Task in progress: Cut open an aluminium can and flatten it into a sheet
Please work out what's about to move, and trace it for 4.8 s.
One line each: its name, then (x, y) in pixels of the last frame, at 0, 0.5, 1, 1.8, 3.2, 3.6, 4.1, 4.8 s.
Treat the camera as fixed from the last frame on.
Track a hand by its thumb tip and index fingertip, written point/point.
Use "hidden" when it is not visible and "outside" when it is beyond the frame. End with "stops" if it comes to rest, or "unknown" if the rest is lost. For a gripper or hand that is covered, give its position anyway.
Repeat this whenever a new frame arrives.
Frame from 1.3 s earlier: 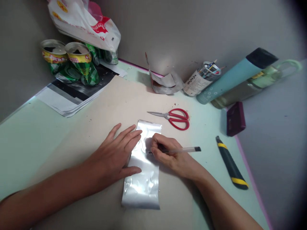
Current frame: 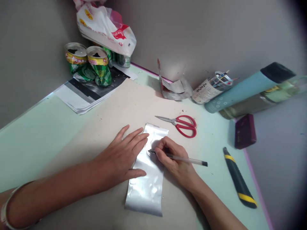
clear pen with black ends: (178, 158) (181, 156) (178, 156) (177, 157) (182, 164) (178, 160) (177, 159) (177, 157)
right hand: (157, 150)/(162, 156) (159, 149)/(165, 156) (159, 144)/(162, 152) (157, 149)/(163, 157) (163, 147)/(166, 156) (159, 146)/(161, 154) stops

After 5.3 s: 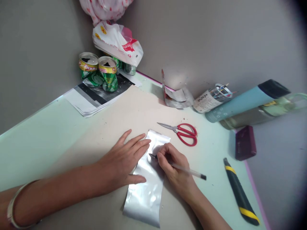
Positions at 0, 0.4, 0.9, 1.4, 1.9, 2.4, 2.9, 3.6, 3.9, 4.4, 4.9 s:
flattened aluminium can sheet: (147, 177) (147, 177) (147, 177) (147, 177) (147, 177) (147, 177) (141, 166) (147, 161) (141, 167) (140, 163) (140, 163)
clear pen with black ends: (178, 167) (178, 166) (178, 168) (177, 168) (177, 169) (181, 156) (177, 183) (166, 181) (154, 213) (185, 177) (178, 187)
left hand: (146, 177)/(151, 149) (145, 178)/(150, 149) (145, 178)/(150, 149) (145, 178)/(150, 149) (145, 179)/(150, 149) (144, 179)/(151, 150) (135, 160)/(148, 146) (132, 179)/(136, 164) (136, 158)/(141, 150) (139, 192)/(145, 147) (140, 194)/(145, 148)
right hand: (159, 153)/(163, 161) (159, 154)/(163, 162) (158, 156)/(163, 164) (157, 157)/(163, 164) (157, 157)/(162, 164) (172, 150)/(174, 156) (163, 162)/(155, 153) (157, 167)/(156, 158) (139, 212)/(137, 195) (164, 161)/(166, 168) (158, 166)/(162, 175)

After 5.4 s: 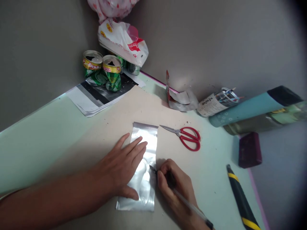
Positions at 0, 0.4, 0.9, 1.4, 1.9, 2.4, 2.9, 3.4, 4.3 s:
flattened aluminium can sheet: (141, 167) (141, 167) (141, 167) (141, 165) (142, 167) (139, 162) (164, 188) (147, 175) (147, 178)
clear pen with black ends: (180, 196) (181, 196) (181, 193) (173, 218) (169, 192) (183, 212) outside outside (195, 194)
left hand: (140, 199)/(146, 149) (142, 197)/(146, 149) (141, 196)/(146, 149) (142, 194)/(149, 149) (138, 176)/(148, 153) (141, 178)/(150, 151) (145, 197)/(159, 162) (148, 164)/(156, 149) (140, 190)/(153, 155)
right hand: (161, 170)/(165, 181) (161, 170)/(164, 180) (161, 170)/(165, 180) (153, 203)/(148, 181) (147, 198)/(154, 178) unknown

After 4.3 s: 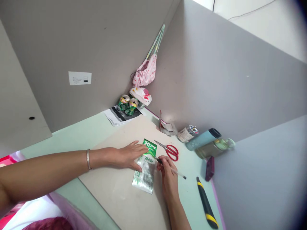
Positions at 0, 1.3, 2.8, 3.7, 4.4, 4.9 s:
flattened aluminium can sheet: (146, 165) (144, 167) (144, 167) (144, 161) (146, 154) (145, 156)
clear pen with black ends: (171, 169) (160, 174) (168, 175) (153, 100) (158, 91) (161, 85)
left hand: (141, 173)/(151, 153) (138, 179)/(149, 153) (141, 179)/(152, 155) (146, 152)/(151, 147) (143, 150)/(148, 144) (143, 150)/(148, 145)
right hand: (164, 158)/(159, 161) (151, 163)/(154, 170) (163, 160)/(158, 159) (149, 96)/(150, 97) (148, 83)/(150, 83) (149, 82)/(150, 83)

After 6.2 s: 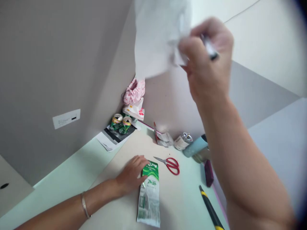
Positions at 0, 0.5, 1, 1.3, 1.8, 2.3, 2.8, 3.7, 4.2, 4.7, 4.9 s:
flattened aluminium can sheet: (149, 192) (150, 190) (152, 165) (137, 132) (132, 130) (129, 127) (123, 123) (146, 170) (147, 186) (146, 192) (145, 190)
clear pen with black ends: (208, 46) outside (178, 196) outside (162, 227) (145, 186) (134, 160) (175, 161) (183, 165) (157, 197) (157, 194)
white tissue: (161, 37) (185, 219) (175, 187) outside (154, 225) (139, 187) (132, 155) (164, 154) (167, 152) (164, 146) (164, 146)
left hand: (146, 175)/(149, 164) (147, 180)/(148, 159) (150, 159)/(147, 149) (132, 130)/(130, 126) (125, 129)/(124, 124) (120, 126)/(120, 123) (112, 122)/(114, 118) (145, 153)/(144, 149) (150, 170)/(147, 159) (145, 178)/(149, 166) (146, 195)/(154, 174)
right hand: (184, 45)/(184, 47) outside (173, 194)/(169, 192) outside (159, 225)/(154, 227) (144, 184)/(139, 187) (134, 156)/(129, 158) (171, 160)/(166, 154) (176, 163)/(175, 153) (150, 198)/(148, 184) (149, 197)/(148, 183)

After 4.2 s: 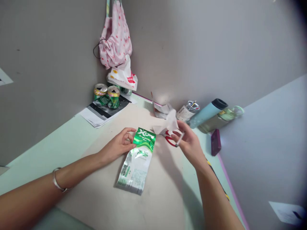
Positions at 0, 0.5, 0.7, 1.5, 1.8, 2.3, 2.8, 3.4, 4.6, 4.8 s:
clear pen with black ends: (182, 135) (149, 170) (149, 167) (158, 169) (157, 173) stops
white tissue: (166, 124) (162, 118) stops
left hand: (139, 144)/(138, 132) (135, 152)/(141, 139) (136, 168)/(146, 148) (140, 176)/(145, 147) unknown
right hand: (173, 134)/(173, 123) (142, 171)/(138, 158) (141, 169)/(138, 157) (145, 165)/(147, 169) (144, 165)/(146, 169) (146, 164)/(147, 169) stops

